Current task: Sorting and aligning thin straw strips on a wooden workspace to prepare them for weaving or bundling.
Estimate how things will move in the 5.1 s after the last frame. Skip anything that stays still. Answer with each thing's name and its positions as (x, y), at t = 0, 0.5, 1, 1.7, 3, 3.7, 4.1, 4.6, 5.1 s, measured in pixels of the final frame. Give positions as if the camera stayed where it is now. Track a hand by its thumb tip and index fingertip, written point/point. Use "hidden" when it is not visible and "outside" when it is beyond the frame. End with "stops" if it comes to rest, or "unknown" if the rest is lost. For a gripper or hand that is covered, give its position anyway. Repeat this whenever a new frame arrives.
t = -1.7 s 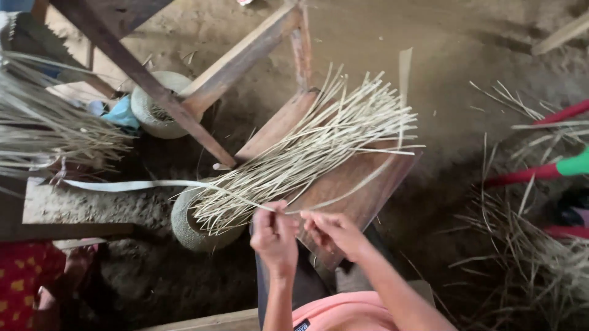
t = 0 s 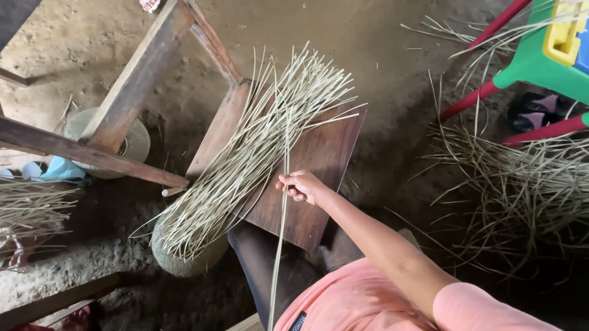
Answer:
thin straw strip: (282, 225) (279, 232) (272, 211) (253, 150) hidden hidden hidden hidden hidden
right hand: (280, 177)/(280, 187) (277, 178)/(279, 187) (288, 133)/(286, 139) (288, 102)/(287, 111) (260, 200)/(261, 209) (259, 200)/(260, 209) (259, 199)/(259, 208) (263, 204)/(261, 208) (262, 204)/(259, 209)

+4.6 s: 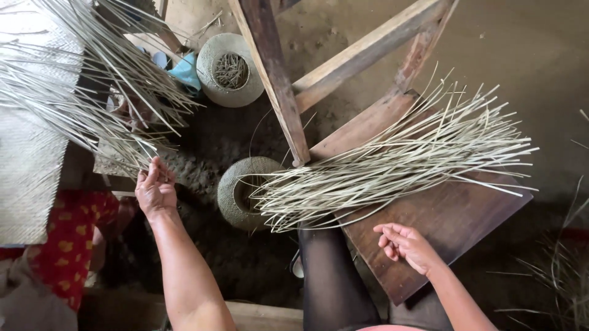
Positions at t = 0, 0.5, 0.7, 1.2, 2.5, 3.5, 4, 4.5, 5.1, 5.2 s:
small bunch of straw strips: (78, 129) (64, 123) (71, 125) (88, 126) (97, 146) (219, 202) (311, 257) (371, 290) (404, 287) (414, 292)
left hand: (157, 165)/(150, 165) (133, 167)/(146, 160) (127, 163)/(149, 159) (144, 157)/(151, 156) (187, 182)/(192, 181) (394, 279)/(385, 256) (253, 256)/(257, 249) (226, 279)/(229, 283) (367, 262)/(374, 258) (407, 276)/(410, 269)
right hand: (385, 231)/(375, 231) (386, 232)/(375, 232) (386, 232)/(375, 232) (386, 230)/(377, 230) (386, 229)/(377, 229) (388, 262)/(382, 261) (582, 281)/(566, 271) unknown

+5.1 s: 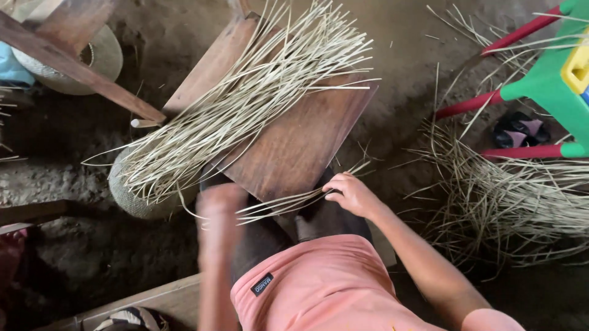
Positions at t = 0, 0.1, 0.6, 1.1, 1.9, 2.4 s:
left hand: (228, 194)/(237, 188) (277, 194)/(279, 186) (311, 200)/(307, 206) (299, 221)/(305, 222) (303, 212)/(303, 211) (325, 251)/(327, 255)
right hand: (326, 197)/(324, 192) (324, 195)/(324, 192) (322, 188)/(322, 205) (319, 201)/(321, 220) (315, 192)/(316, 201) (332, 194)/(324, 208)

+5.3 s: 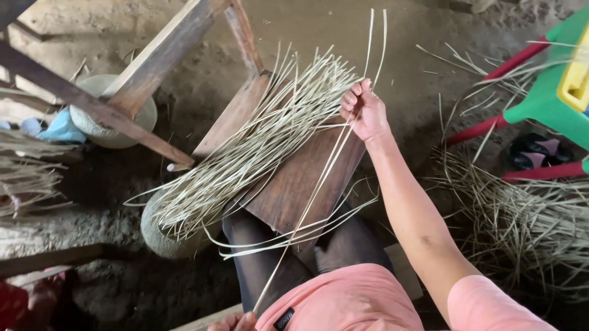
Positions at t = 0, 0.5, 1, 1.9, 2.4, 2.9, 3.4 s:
small bunch of straw strips: (294, 236) (294, 236) (289, 238) (302, 237) (311, 240) stops
thin straw strip: (324, 175) (283, 146) hidden hidden hidden hidden hidden
thin straw strip: hidden hidden hidden (286, 230) (349, 149) (298, 175) (298, 176)
right hand: (368, 78)/(359, 93) (332, 68)/(331, 75) (311, 227)/(310, 218) (332, 227)/(323, 240) (339, 169)/(343, 187) (292, 177)/(295, 189) (291, 171)/(294, 184)

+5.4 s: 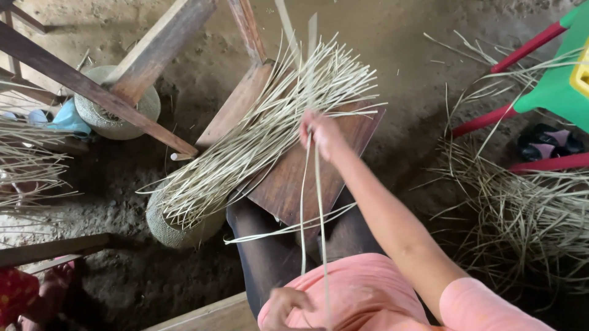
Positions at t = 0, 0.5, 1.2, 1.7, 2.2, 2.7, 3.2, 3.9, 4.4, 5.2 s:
thin straw strip: (311, 152) (307, 143) (319, 149) (313, 152) (320, 160) (298, 123) hidden hidden hidden hidden
thin straw strip: hidden hidden hidden hidden hidden hidden hidden hidden (307, 215) (302, 175)
left hand: (330, 323)/(311, 310) (281, 263)/(290, 269) (299, 264)/(309, 267) (298, 260)/(308, 261) (279, 272)/(274, 254) (179, 240)/(180, 240) (273, 240)/(272, 232) (286, 235)/(285, 233) (313, 250)/(322, 252) (340, 276)/(335, 272)
right hand: (306, 114)/(303, 127) (310, 132)/(324, 155) (298, 237)/(299, 244) (306, 247)/(295, 242) (314, 192)/(308, 188) (305, 112)/(304, 114) (297, 211)/(295, 208) (304, 229)/(309, 231) (304, 233)/(312, 247) (295, 160)/(293, 171)

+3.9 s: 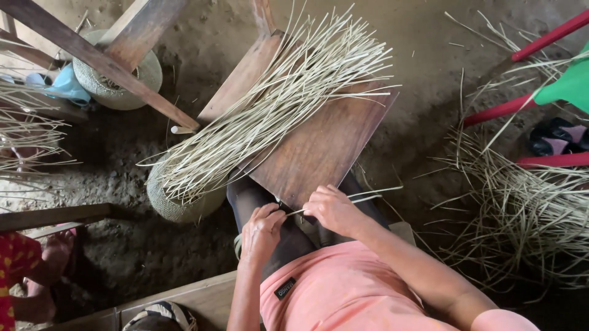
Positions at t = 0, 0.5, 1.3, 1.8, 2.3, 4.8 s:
thin straw strip: hidden (308, 198) (305, 157) (304, 157) (309, 162) (301, 169)
left hand: (285, 217)/(284, 215) (313, 234)/(321, 236) (338, 261)/(333, 257) (313, 275)/(317, 280) (313, 285)/(314, 271) unknown
right hand: (304, 212)/(309, 215) (304, 216)/(311, 230) (299, 140)/(296, 152) (297, 134)/(294, 146) (300, 123)/(297, 133) (303, 109)/(301, 119)

